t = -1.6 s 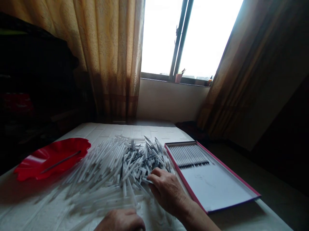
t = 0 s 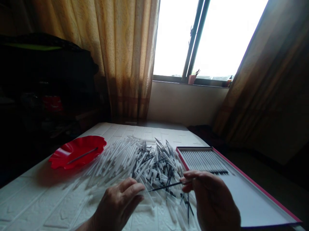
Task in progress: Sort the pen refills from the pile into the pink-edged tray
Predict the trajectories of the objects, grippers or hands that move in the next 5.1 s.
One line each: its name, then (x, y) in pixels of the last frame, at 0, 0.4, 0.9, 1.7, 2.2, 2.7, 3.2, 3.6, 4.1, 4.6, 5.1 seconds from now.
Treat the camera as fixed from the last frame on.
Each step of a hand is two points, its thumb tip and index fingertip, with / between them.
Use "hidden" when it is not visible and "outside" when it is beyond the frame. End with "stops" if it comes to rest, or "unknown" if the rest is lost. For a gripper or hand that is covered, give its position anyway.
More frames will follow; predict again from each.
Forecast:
translucent pen barrel: (138, 193) (140, 194) (138, 194) (143, 195) (143, 196) (145, 200) stops
small black pen end plug: hidden hidden hidden hidden hidden (163, 195) (158, 191) (156, 197) (155, 197) (157, 189) (152, 199)
left hand: (140, 195)/(146, 190) (142, 196)/(147, 192) (141, 194)/(146, 191) (144, 199)/(148, 194) (143, 198)/(150, 193) (145, 203)/(153, 197) (145, 203)/(152, 201) stops
right hand: (195, 181)/(193, 176) (187, 182)/(184, 178) (189, 184)/(187, 180) (175, 182)/(171, 186) (174, 194)/(172, 197) (165, 193)/(165, 193) (158, 190)/(158, 193) (156, 197)/(156, 195) (156, 198)/(155, 195) (157, 190)/(157, 190) (150, 202)/(153, 202)

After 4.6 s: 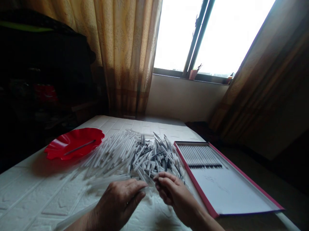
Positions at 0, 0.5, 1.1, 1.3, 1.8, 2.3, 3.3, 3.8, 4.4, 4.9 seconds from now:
translucent pen barrel: (143, 189) (143, 190) (145, 193) (145, 193) (145, 192) (147, 199) (147, 199) (146, 194) stops
small black pen end plug: (155, 180) (151, 189) (149, 191) (149, 191) (150, 191) hidden hidden (149, 194) stops
left hand: (143, 192)/(150, 190) (144, 192)/(149, 189) (145, 194)/(151, 193) (146, 195)/(150, 196) (146, 195)/(150, 193) (147, 199)/(150, 201) (148, 200)/(148, 205) (145, 196)/(150, 196) stops
right hand: (155, 181)/(155, 181) (149, 192)/(152, 192) (150, 192)/(151, 196) (150, 190)/(153, 198) (151, 192)/(152, 196) (152, 194)/(160, 210) (150, 193)/(160, 215) (153, 196)/(155, 203) (152, 194)/(154, 202) (152, 197)/(155, 204)

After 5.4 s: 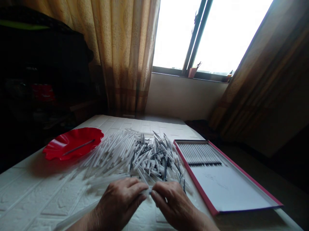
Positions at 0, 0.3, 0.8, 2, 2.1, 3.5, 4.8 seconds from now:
translucent pen barrel: (147, 191) (148, 165) (125, 190) (137, 197) (137, 197) (141, 203) (135, 199)
small black pen end plug: (159, 179) (164, 171) (119, 215) hidden hidden hidden hidden
left hand: (143, 193)/(149, 190) (142, 183)/(146, 177) (133, 166)/(135, 174) (148, 193)/(143, 205) (148, 193)/(143, 205) (149, 203)/(147, 215) (144, 181)/(144, 192)
right hand: (153, 190)/(159, 204) (164, 170)/(165, 187) (167, 172)/(168, 183) (175, 181)/(171, 185) (173, 179)/(170, 183) (155, 191)/(160, 203) (163, 187)/(160, 189)

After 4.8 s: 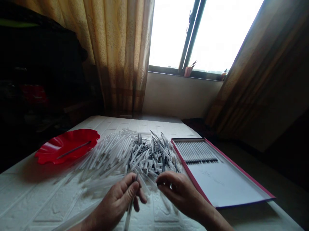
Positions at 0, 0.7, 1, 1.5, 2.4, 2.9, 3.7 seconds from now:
translucent pen barrel: (132, 201) (130, 191) (135, 202) (140, 206) (147, 202) stops
small black pen end plug: (158, 185) (153, 194) stops
clear pen cap: hidden hidden (164, 191) (160, 195) (156, 199) (152, 202) (151, 204)
left hand: (141, 182)/(141, 193) (139, 179)/(140, 189) (149, 195)/(147, 206) (148, 206)/(151, 211) (145, 209)/(153, 211) (141, 208)/(143, 213) (142, 208)/(144, 216)
right hand: (161, 187)/(157, 189) (168, 195)/(168, 200) (170, 201)/(167, 200) (162, 200)/(158, 198) (156, 205)/(147, 199) (152, 204)/(160, 218) (153, 207)/(161, 215)

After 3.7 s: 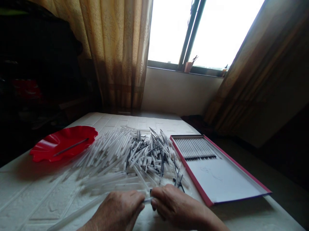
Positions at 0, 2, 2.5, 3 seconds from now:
right hand: (152, 203)/(160, 211) (182, 154)/(184, 153) (182, 153)/(184, 152) (183, 150)/(178, 150)

